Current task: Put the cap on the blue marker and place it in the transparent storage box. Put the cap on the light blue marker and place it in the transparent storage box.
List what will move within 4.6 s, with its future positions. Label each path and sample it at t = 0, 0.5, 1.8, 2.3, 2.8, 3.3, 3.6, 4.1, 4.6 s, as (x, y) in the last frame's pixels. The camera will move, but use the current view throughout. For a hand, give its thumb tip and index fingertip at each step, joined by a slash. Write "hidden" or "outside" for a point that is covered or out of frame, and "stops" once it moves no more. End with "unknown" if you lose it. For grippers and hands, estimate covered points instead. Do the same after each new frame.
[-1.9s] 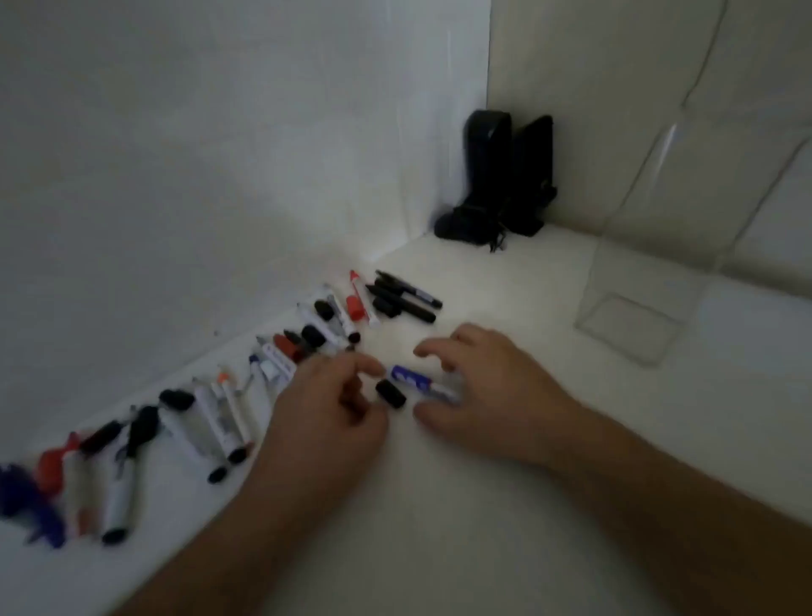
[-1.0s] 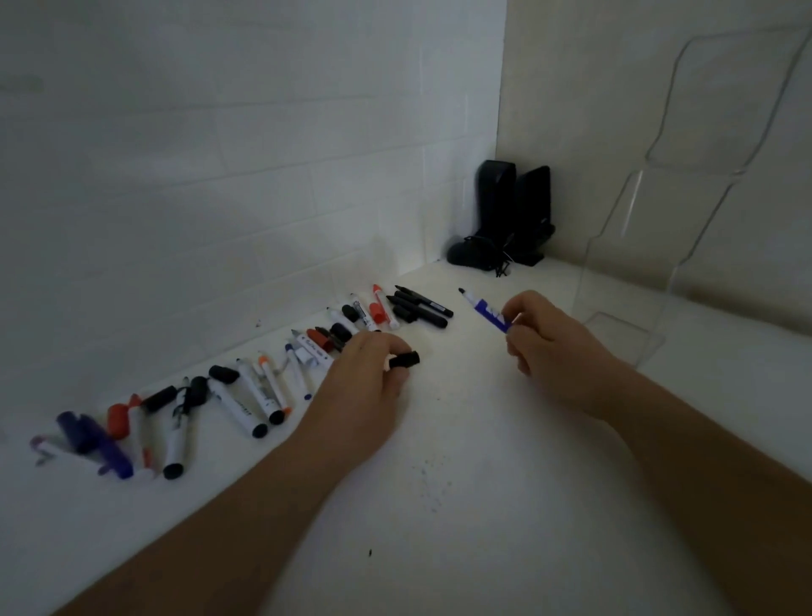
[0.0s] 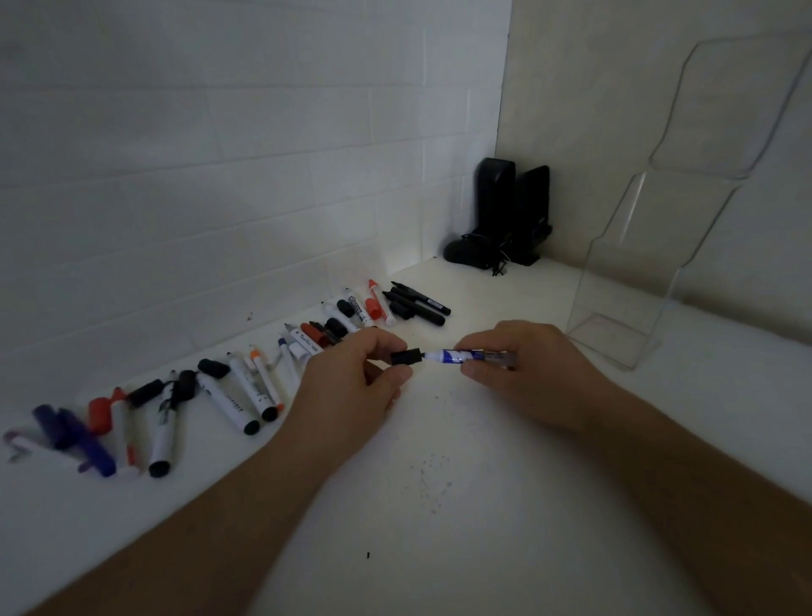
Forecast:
blue-labelled marker: (467, 357) (456, 359) (664, 259) (620, 309) stops
black marker cap: (405, 357) (413, 360) (663, 199) (607, 253) stops
thick white marker with light blue ends: (304, 340) (304, 340) (304, 340) (304, 340) (311, 347) (316, 354) (337, 292) (368, 327) (360, 330)
white cap with light blue top: hidden hidden hidden hidden hidden hidden hidden (264, 306) (246, 317)
left hand: (406, 364)/(409, 347) (405, 359)/(414, 351) (456, 386)/(463, 380) (450, 375)/(458, 377) (353, 317)/(361, 339) (266, 326)/(266, 326) (320, 361)/(298, 351) (287, 306)/(277, 294) (252, 314)/(241, 293)
right hand: (466, 357)/(450, 350) (446, 359)/(444, 346) (660, 216)/(672, 176) (634, 233)/(643, 188) (362, 325)/(372, 311) (326, 363)/(352, 371) (366, 317)/(367, 336) (365, 333)/(362, 327) (346, 335)/(353, 318)

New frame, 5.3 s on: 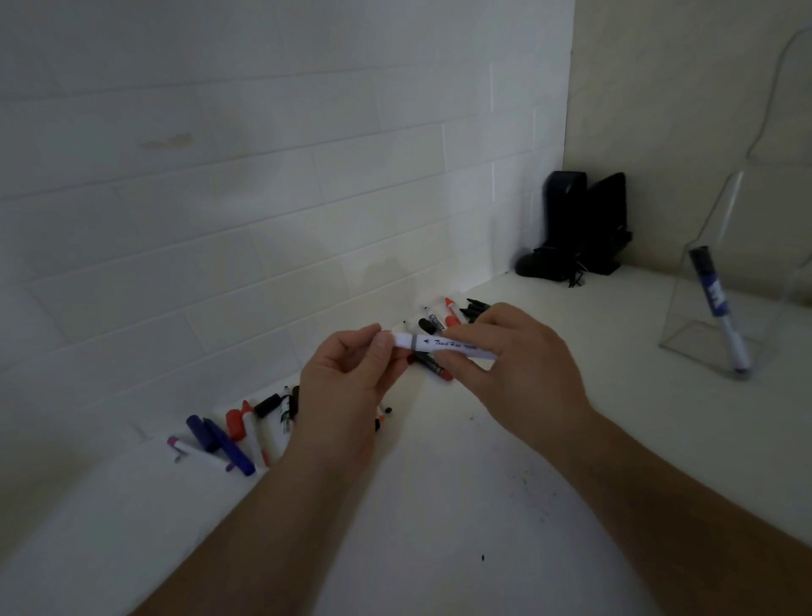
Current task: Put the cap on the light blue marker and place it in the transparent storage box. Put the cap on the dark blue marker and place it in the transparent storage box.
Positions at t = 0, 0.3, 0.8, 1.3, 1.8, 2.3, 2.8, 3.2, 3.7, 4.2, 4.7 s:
thick white marker with light blue ends: (450, 345) (450, 348) (466, 337) (807, 153) (754, 310) (732, 310) stops
white cap with light blue top: (401, 340) (404, 343) (418, 327) outside (765, 189) (709, 255) stops
thin white marker with dark blue band: (387, 384) (387, 384) (387, 384) (387, 384) (387, 384) (357, 390) (333, 396) (427, 399) (490, 373) (506, 360) (552, 360)
small white marker cap: hidden hidden hidden hidden hidden hidden hidden hidden hidden (421, 349) (391, 390)
left hand: (386, 340)/(386, 334) (392, 333)/(388, 334) (424, 327)/(409, 331) (574, 481)/(626, 450) (571, 473)/(608, 452) (439, 377)/(465, 372) (320, 363)/(340, 348) (373, 377)/(361, 363) (372, 379)/(354, 380) (398, 355)/(402, 350) (453, 431)/(457, 417)
right hand: (442, 346)/(444, 332) (439, 348)/(440, 335) (454, 341)/(456, 336) (797, 137)/outside (769, 231)/(744, 219) (538, 306)/(525, 288) (383, 390)/(395, 414) (461, 395)/(465, 392) (476, 377)/(473, 352) (513, 359)/(473, 339) (499, 356)/(499, 319)

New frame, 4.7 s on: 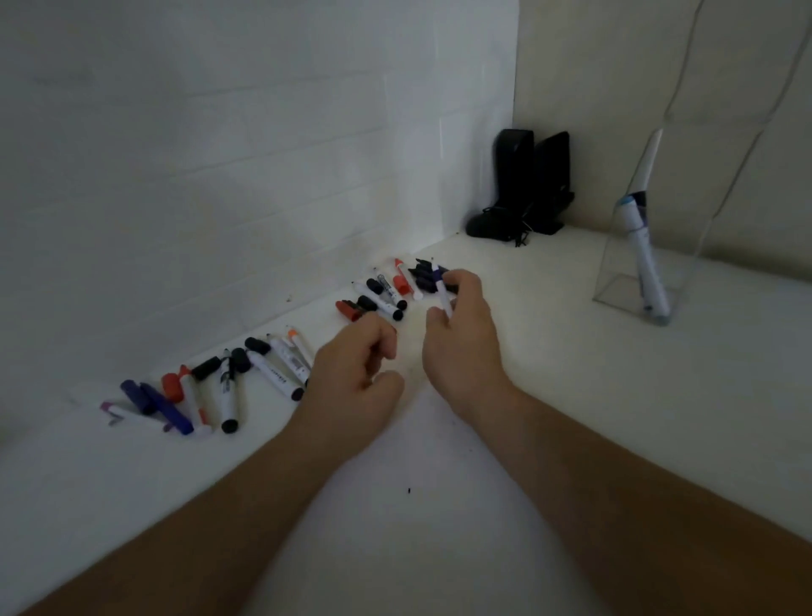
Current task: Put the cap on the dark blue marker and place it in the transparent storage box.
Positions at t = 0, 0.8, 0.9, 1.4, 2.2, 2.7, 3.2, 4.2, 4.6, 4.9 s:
thin white marker with dark blue band: (444, 297) (407, 324) (405, 325) (407, 326) (419, 291) (417, 300) (421, 310) (678, 220) (654, 258) (654, 258)
small white marker cap: (330, 346) (281, 414) (281, 414) (289, 413) (348, 295) (365, 305) (386, 312) (676, 165) (644, 215) (644, 215)
left hand: (386, 380)/(388, 366) (283, 418)/(250, 411) (286, 413)/(252, 410) (294, 418)/(288, 406) (357, 306)/(351, 290) (369, 309)/(378, 288) (380, 306)/(392, 303) (479, 385)/(517, 363) (473, 388)/(512, 380) (431, 361)/(428, 379)
right hand: (435, 310)/(435, 274) (405, 314)/(400, 315) (402, 317)/(397, 316) (401, 319)/(396, 318) (413, 293)/(408, 282) (410, 305)/(406, 287) (409, 305)/(404, 300) (680, 181)/(673, 150) (709, 196)/(660, 164) (471, 276)/(454, 249)

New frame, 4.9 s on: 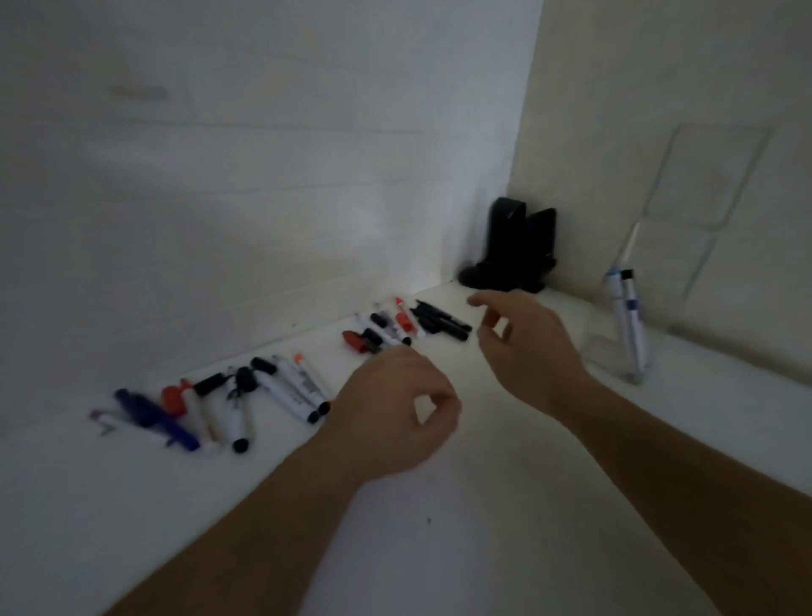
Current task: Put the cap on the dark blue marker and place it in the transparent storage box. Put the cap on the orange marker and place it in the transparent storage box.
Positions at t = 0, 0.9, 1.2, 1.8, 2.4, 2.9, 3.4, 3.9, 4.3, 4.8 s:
thin white marker with orange band: (315, 377) (347, 363) (346, 365) (445, 358) (449, 352) (454, 349) (453, 348) (448, 352) (445, 359) (493, 335)
small white marker cap: hidden hidden hidden (365, 341) (397, 351) (394, 339) (394, 341) (406, 347) (412, 355) (467, 330)
left hand: (455, 396)/(448, 412) (300, 359)/(300, 350) (299, 361)/(312, 349) (369, 339)/(368, 328) (390, 350)/(399, 349) (397, 336)/(393, 337) (382, 345)/(392, 341) (395, 346)/(407, 347) (403, 352)/(410, 353) (446, 370)/(452, 342)
right hand: (485, 323)/(471, 297) (339, 376)/(337, 353) (351, 363)/(349, 342) (434, 352)/(425, 353) (430, 351)/(428, 344) (439, 347)/(437, 346) (435, 346)/(431, 342) (433, 351)/(432, 342) (429, 354)/(425, 353) (473, 328)/(469, 329)

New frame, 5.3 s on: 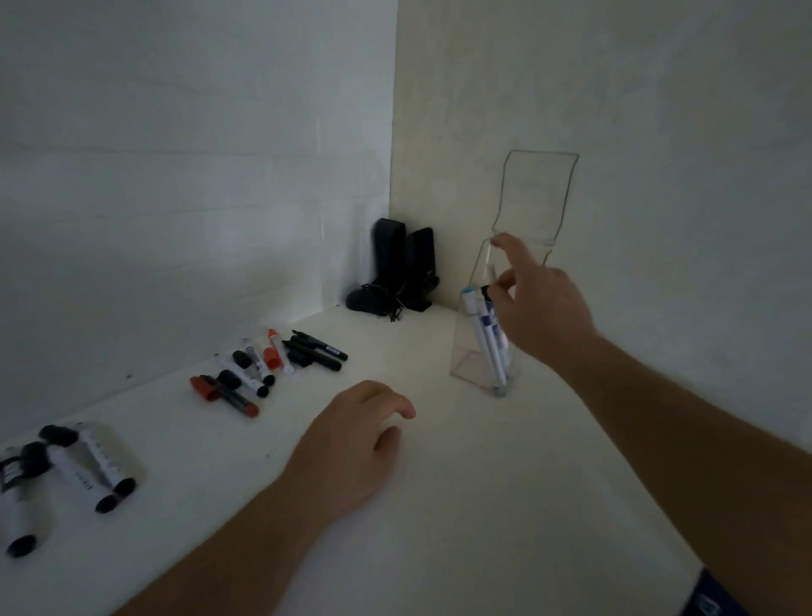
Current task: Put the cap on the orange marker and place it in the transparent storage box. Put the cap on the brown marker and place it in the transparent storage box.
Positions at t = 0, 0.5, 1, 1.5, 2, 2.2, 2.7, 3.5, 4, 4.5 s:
thin white marker with orange band: (497, 302) (490, 324) (482, 347) (482, 347) (482, 347) (482, 347) (482, 347) (482, 347) (482, 347) hidden
small white marker cap: (491, 272) (483, 291) (474, 313) (474, 313) (474, 313) (474, 313) (474, 313) (474, 313) (474, 313) hidden
dark marker with red-brown end: (233, 398) (233, 398) (223, 398) (270, 431) (329, 368) (316, 374) (310, 388) (311, 395) (316, 401) (408, 308)
red-brown marker cap: (204, 387) (204, 387) (204, 387) (199, 401) (252, 381) (240, 384) (250, 395) (269, 399) (277, 405) (376, 292)
left hand: (393, 428)/(415, 413) (350, 407)/(374, 409) (159, 396)/(196, 367) (187, 407)/(200, 392) (232, 390)/(257, 376) (228, 396)/(246, 380) (234, 402)/(253, 381) (249, 397)/(269, 384) (277, 407)/(292, 388) (334, 453)/(372, 407)
right hand: (495, 283)/(489, 248) (489, 298)/(477, 248) (250, 421)/(237, 388) (253, 438)/(276, 411) (316, 365)/(322, 364) (297, 372)/(314, 373) (289, 393)/(310, 388) (285, 402)/(286, 395) (288, 406)/(284, 400) (377, 305)/(372, 288)

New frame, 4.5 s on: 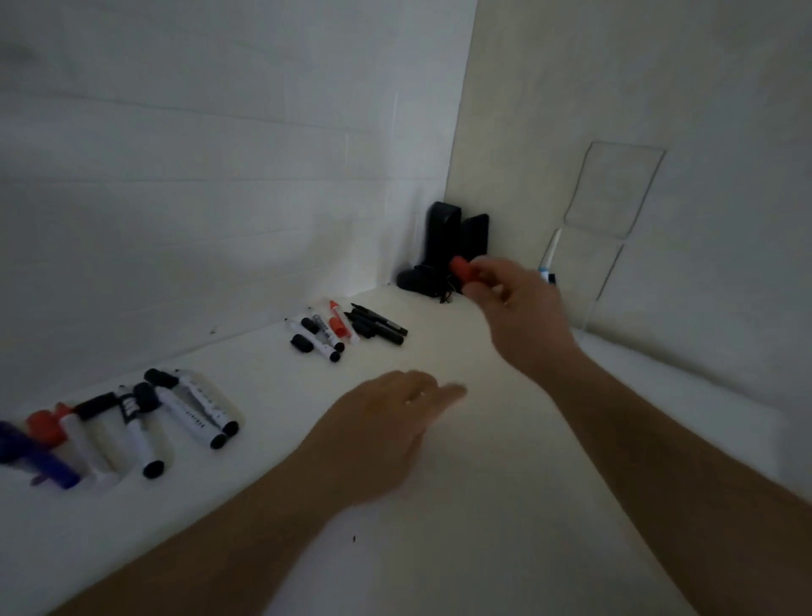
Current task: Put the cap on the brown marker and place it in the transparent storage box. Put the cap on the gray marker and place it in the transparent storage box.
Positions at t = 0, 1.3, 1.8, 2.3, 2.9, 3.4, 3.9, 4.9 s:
dark marker with red-brown end: (495, 287) (535, 367) stops
red-brown marker cap: (463, 269) (530, 325) (522, 327) stops
gray-white marker with black tip: (315, 340) (315, 340) (329, 357) (343, 374) (410, 311) (398, 343) (402, 339) (387, 367)
rounded black marker cap: (302, 343) (302, 343) (307, 345) (297, 350) (314, 353) (314, 350) (324, 353) (329, 367)
transparent storage box: (577, 290) (541, 306) stops
left hand: (421, 416)/(460, 376) (389, 393)/(413, 390) (299, 370)/(309, 323) (312, 382)/(315, 321) (338, 353)/(339, 352) (338, 351)/(345, 341) (330, 363)/(348, 342) (357, 370)/(361, 341)
right hand: (467, 282)/(461, 266) (532, 324)/(531, 280) (316, 344)/(335, 340) (349, 383)/(365, 373) (413, 316)/(402, 324) (390, 334)/(381, 341) (396, 333)/(389, 345) (375, 366)/(380, 367)

